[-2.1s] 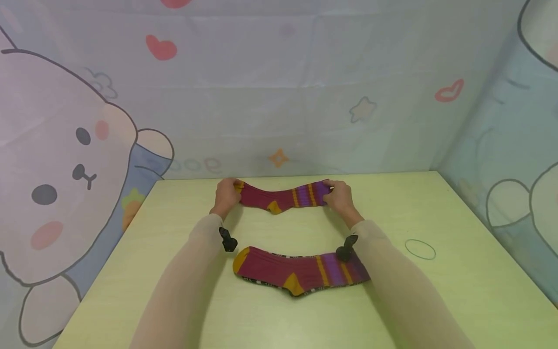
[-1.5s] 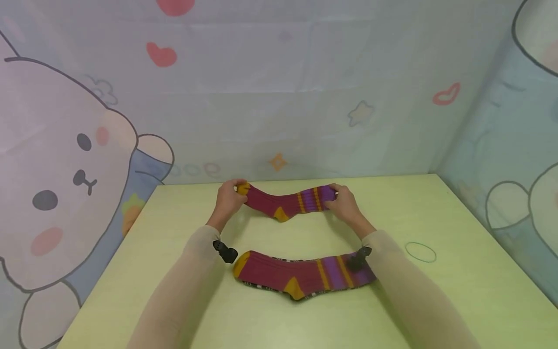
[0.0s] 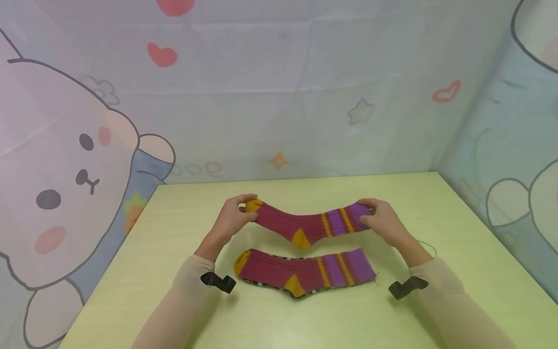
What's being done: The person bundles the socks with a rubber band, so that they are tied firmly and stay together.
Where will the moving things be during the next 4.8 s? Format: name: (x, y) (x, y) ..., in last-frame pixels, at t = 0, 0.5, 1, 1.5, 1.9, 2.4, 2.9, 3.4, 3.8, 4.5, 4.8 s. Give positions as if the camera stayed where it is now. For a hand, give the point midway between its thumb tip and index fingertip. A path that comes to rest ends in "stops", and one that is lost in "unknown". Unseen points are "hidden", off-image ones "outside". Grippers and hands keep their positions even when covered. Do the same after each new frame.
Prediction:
maroon and purple striped sock: (307, 229) (305, 244) (306, 262) (305, 269) stops
left hand: (257, 204) (254, 214) (256, 225) (257, 234) (254, 243) (252, 247) (251, 251) (251, 255) (248, 257) stops
right hand: (352, 209) (350, 220) (351, 232) (354, 246) (356, 252) (357, 256) (355, 254) stops

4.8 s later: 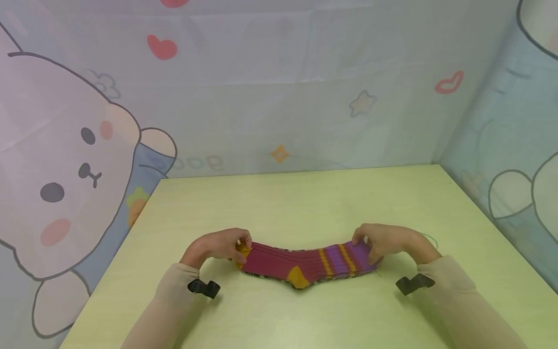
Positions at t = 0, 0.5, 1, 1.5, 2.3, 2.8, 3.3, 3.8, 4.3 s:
maroon and purple striped sock: (307, 265) (307, 265) (307, 266) (307, 265) (307, 265) (309, 265) (314, 267) stops
left hand: (247, 251) (246, 252) (244, 250) (246, 234) (316, 242) (350, 242) (357, 251) (364, 253) (364, 255)
right hand: (353, 250) (354, 248) (354, 247) (362, 236) (385, 229) (402, 228) (416, 232) stops

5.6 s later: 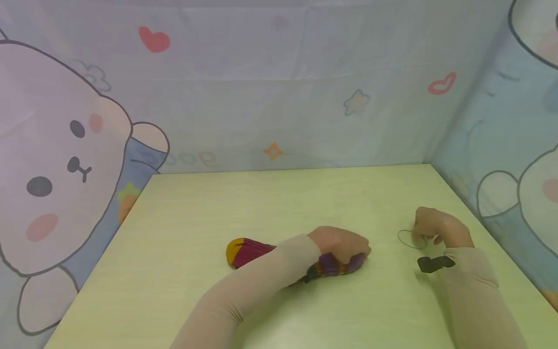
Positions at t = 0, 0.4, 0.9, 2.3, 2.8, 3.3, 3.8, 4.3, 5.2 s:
maroon and purple striped sock: (315, 269) (314, 269) (313, 266) (314, 265) (311, 264) (309, 262) (308, 260) (313, 255) hidden
green rubber band: (412, 239) (412, 240) (411, 237) (401, 202) (401, 202) (392, 206) (359, 222) (357, 220) hidden
left hand: (345, 254) (347, 253) (345, 252) (344, 253) (347, 250) (345, 241) (346, 236) (341, 225) unknown
right hand: (410, 228) (410, 229) (409, 224) (395, 191) (388, 190) (379, 194) (352, 215) (346, 211) unknown

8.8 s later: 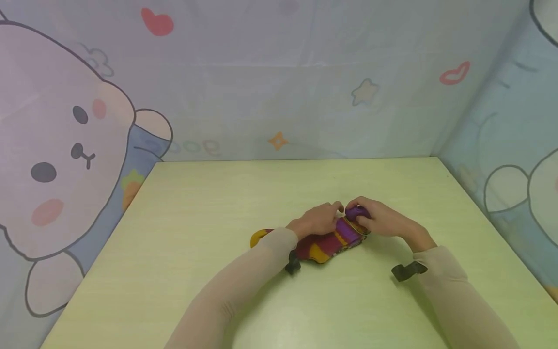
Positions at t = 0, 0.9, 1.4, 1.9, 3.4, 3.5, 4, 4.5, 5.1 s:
green rubber band: (351, 223) (355, 214) (358, 211) (358, 210) (356, 215) (356, 213) (359, 205) (367, 197) (379, 199)
left hand: (334, 212) (350, 212) (351, 219) (347, 224) (345, 221) (344, 222) (342, 225) stops
right hand: (346, 212) (345, 205) (346, 205) (348, 203) (351, 216) (352, 214) (357, 203) (364, 188) (376, 180)

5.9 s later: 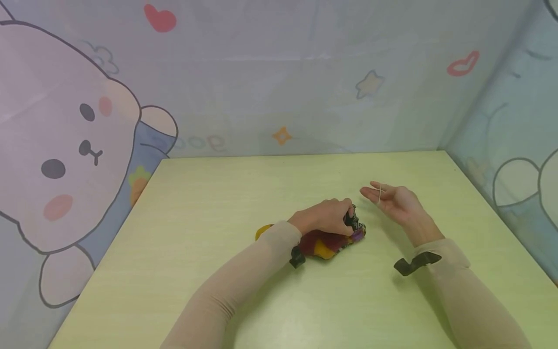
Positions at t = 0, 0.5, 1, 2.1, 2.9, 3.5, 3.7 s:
green rubber band: (379, 196) (374, 192) (358, 203) (353, 209) (357, 209) (358, 207) hidden
left hand: (345, 221) (345, 220) (343, 212) (340, 207) (348, 209) (348, 209) unknown
right hand: (367, 186) (354, 185) (343, 208) (340, 212) (345, 207) (346, 206) unknown

